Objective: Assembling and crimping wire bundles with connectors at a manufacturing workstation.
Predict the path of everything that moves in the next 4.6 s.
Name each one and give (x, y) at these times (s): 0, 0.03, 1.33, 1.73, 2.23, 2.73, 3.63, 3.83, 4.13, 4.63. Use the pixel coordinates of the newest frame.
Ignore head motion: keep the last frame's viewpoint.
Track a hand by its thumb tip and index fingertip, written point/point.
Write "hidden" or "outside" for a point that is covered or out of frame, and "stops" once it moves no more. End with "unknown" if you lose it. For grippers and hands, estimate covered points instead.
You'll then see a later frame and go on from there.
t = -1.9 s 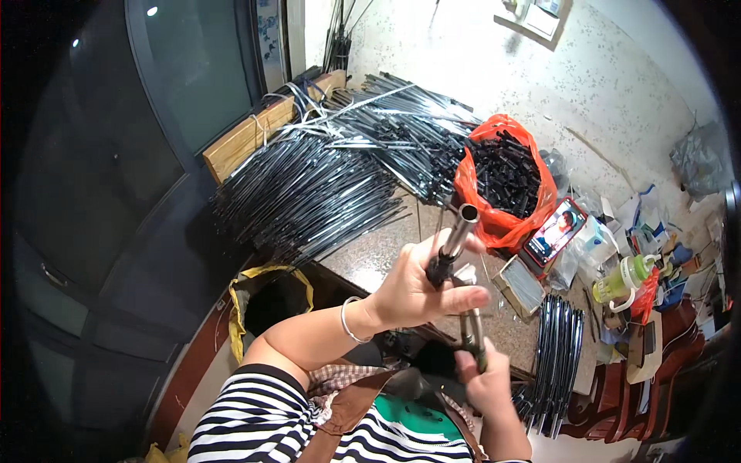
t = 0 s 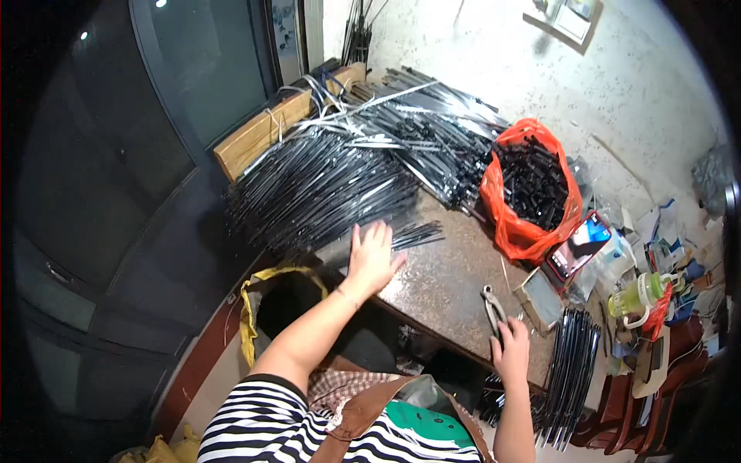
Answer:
green-handled pliers: (494, 313) (493, 311) hidden (532, 349) stops
bundle of black umbrella ribs: (399, 240) (401, 236) (508, 326) (469, 306) (470, 318) (470, 309) (471, 262) (484, 306) (480, 311) (467, 310)
left hand: (414, 270)/(396, 237) (416, 277)/(399, 243) (486, 339)/(491, 326) (435, 379)/(425, 386) (432, 429)/(425, 424) (387, 322)/(368, 325) (508, 273)/(510, 282) (499, 357)/(489, 356) (469, 382)/(480, 371) (475, 332)/(486, 321)
right hand: (501, 352)/(509, 336) (501, 353)/(508, 337) (540, 337)/(553, 325) (515, 261)/(525, 252) (472, 372)/(456, 383) (460, 372)/(451, 376) (417, 382)/(420, 371) (516, 335)/(536, 292) (519, 288)/(504, 297) (522, 295)/(511, 290)

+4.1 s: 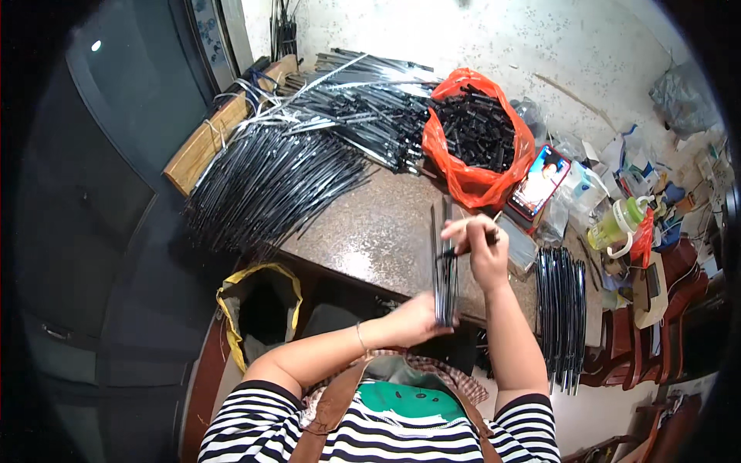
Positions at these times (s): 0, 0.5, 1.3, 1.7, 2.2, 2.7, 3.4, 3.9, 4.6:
bundle of black umbrella ribs: (446, 269) (437, 273) (430, 273) stops
left hand: (455, 343)/(464, 331) (450, 293)/(460, 280) (453, 280)/(462, 275) (453, 278)/(458, 276) (455, 287)/(462, 283) (461, 291)/(470, 281) (463, 273)/(470, 270) (461, 276)/(464, 271) (460, 279)/(466, 275)
right hand: (476, 236)/(465, 249) (486, 245)/(476, 243) (440, 328)/(441, 312) (432, 330)/(438, 325) (463, 269)/(457, 252) (434, 242)/(442, 216) (496, 266)/(495, 257) (470, 278)/(472, 261) (474, 277)/(469, 262)

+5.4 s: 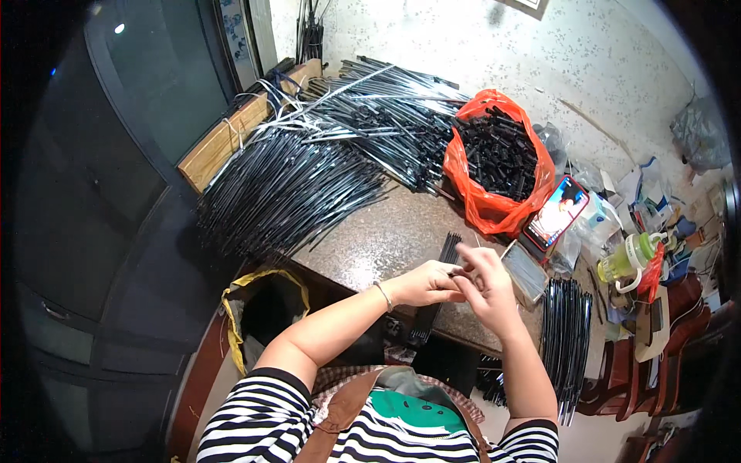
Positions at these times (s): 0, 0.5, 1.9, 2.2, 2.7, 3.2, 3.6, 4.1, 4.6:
bundle of black umbrella ribs: (435, 292) (437, 305) (385, 343) (386, 343) (386, 344) (393, 337) (509, 281) (527, 282) (511, 301)
thin metal tie wire: hidden hidden (334, 392) (338, 393) (342, 382) (352, 370) (519, 261) (583, 277) hidden
metal umbrella shaft with black cap: hidden hidden hidden hidden hidden hidden hidden (400, 172) (450, 281)
left hand: (465, 313)/(466, 306) (431, 381)/(468, 357) (393, 378)/(420, 341) (394, 379)/(422, 341) (394, 375)/(427, 341) (401, 371)/(435, 339) (509, 303)/(510, 297) (434, 196)/(439, 189) (500, 221)/(511, 166)
right hand: (471, 294)/(466, 275) (443, 296)/(439, 270) (461, 335)/(460, 322) (459, 329)/(459, 322) (477, 343)/(475, 333) (460, 324)/(457, 314) (523, 290)/(521, 251) (570, 286)/(557, 254) (562, 286)/(556, 249)

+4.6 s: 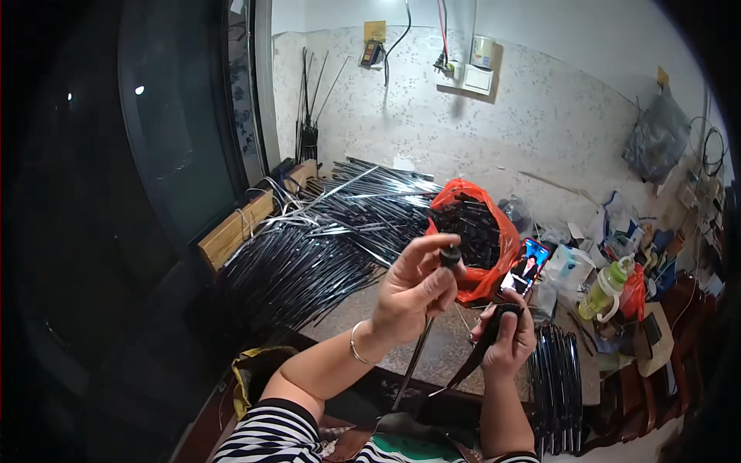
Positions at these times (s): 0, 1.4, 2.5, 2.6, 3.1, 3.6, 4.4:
bundle of black umbrella ribs: (480, 345) (462, 361) (479, 318) (477, 316) (471, 306) (464, 310) (406, 379)
thin metal tie wire: hidden (483, 322) (482, 278) (488, 274) (512, 254) (507, 254) (420, 372)
metal umbrella shaft with black cap: (425, 330) (440, 372) (491, 287) (490, 289) (487, 268) (480, 268) (406, 362)
left hand: (454, 284)/(460, 245) (461, 350)/(462, 316) (485, 288)/(508, 271) (486, 290)/(511, 277) (497, 288)/(500, 258) (483, 278)/(501, 266) (440, 382)/(422, 374)
right hand: (519, 324)/(512, 299) (490, 342)/(483, 319) (513, 304)/(531, 266) (517, 301)/(527, 262) (511, 289)/(507, 267) (502, 289)/(493, 285) (427, 388)/(438, 382)

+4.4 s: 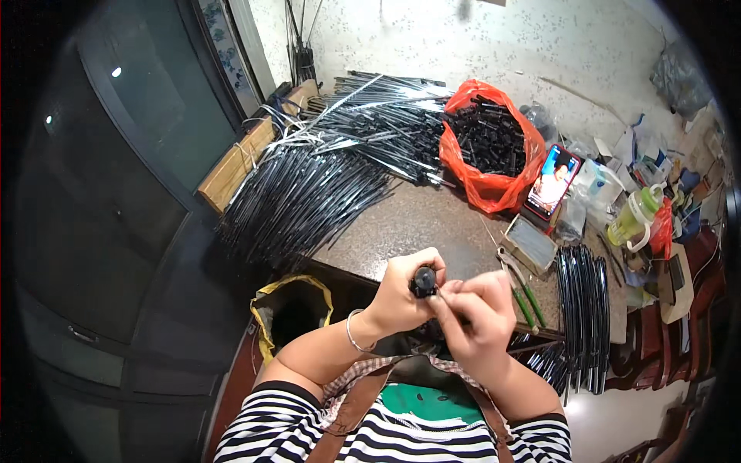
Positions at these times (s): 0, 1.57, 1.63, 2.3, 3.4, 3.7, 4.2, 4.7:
green-handled pliers: (520, 287) (469, 280) (469, 292) (478, 296) (472, 296) (512, 284) (535, 307) hidden
bundle of black umbrella ribs: (425, 303) (387, 265) (393, 261) (413, 265) (418, 271) (420, 271) (433, 230) (488, 263)
metal umbrella shaft with black cap: (424, 282) (393, 250) (399, 247) (419, 251) (421, 255) (426, 259) (455, 238) (520, 223)
left hand: (463, 306)/(443, 297) (425, 280)/(419, 264) (442, 284)/(432, 263) (448, 285)/(449, 253) (476, 283)/(460, 247) (468, 289)/(470, 262) (369, 214)/(370, 213) (509, 282)/(516, 220)
right hand: (448, 313)/(460, 307) (499, 331)/(508, 298) (497, 356)/(495, 334) (498, 324)/(502, 293) (480, 343)/(478, 332) (525, 319)/(537, 310) (509, 316)/(518, 289) (499, 281)/(503, 266)

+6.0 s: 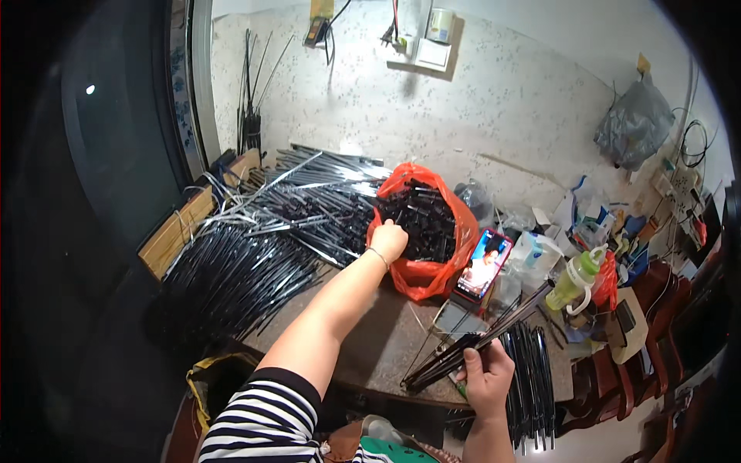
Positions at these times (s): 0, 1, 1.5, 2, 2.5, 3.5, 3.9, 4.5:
bundle of black umbrella ribs: (446, 362) (401, 335) (400, 343) (387, 346) (397, 344) (395, 344) (390, 359) (421, 364)
metal umbrella shaft with black cap: (489, 335) (431, 281) (427, 292) (395, 289) (416, 282) (400, 281) (388, 292) (471, 343)
black plastic umbrella runner: hidden (473, 195) (435, 271) (399, 277) (421, 270) (400, 295) (388, 312) (484, 340)
left hand: (406, 253)/(403, 254) (489, 237)/(483, 192) (429, 324)/(429, 268) (407, 309)/(383, 241) (421, 306)/(413, 251) (404, 324)/(397, 284) (389, 343)/(386, 311) (378, 372)/(373, 369)
right hand: (476, 359)/(476, 356) (421, 328)/(425, 319) (423, 326)/(439, 317) (400, 341)/(414, 324) (416, 336)/(426, 317) (411, 334)/(420, 319) (406, 354)/(412, 343) (475, 361)/(484, 337)

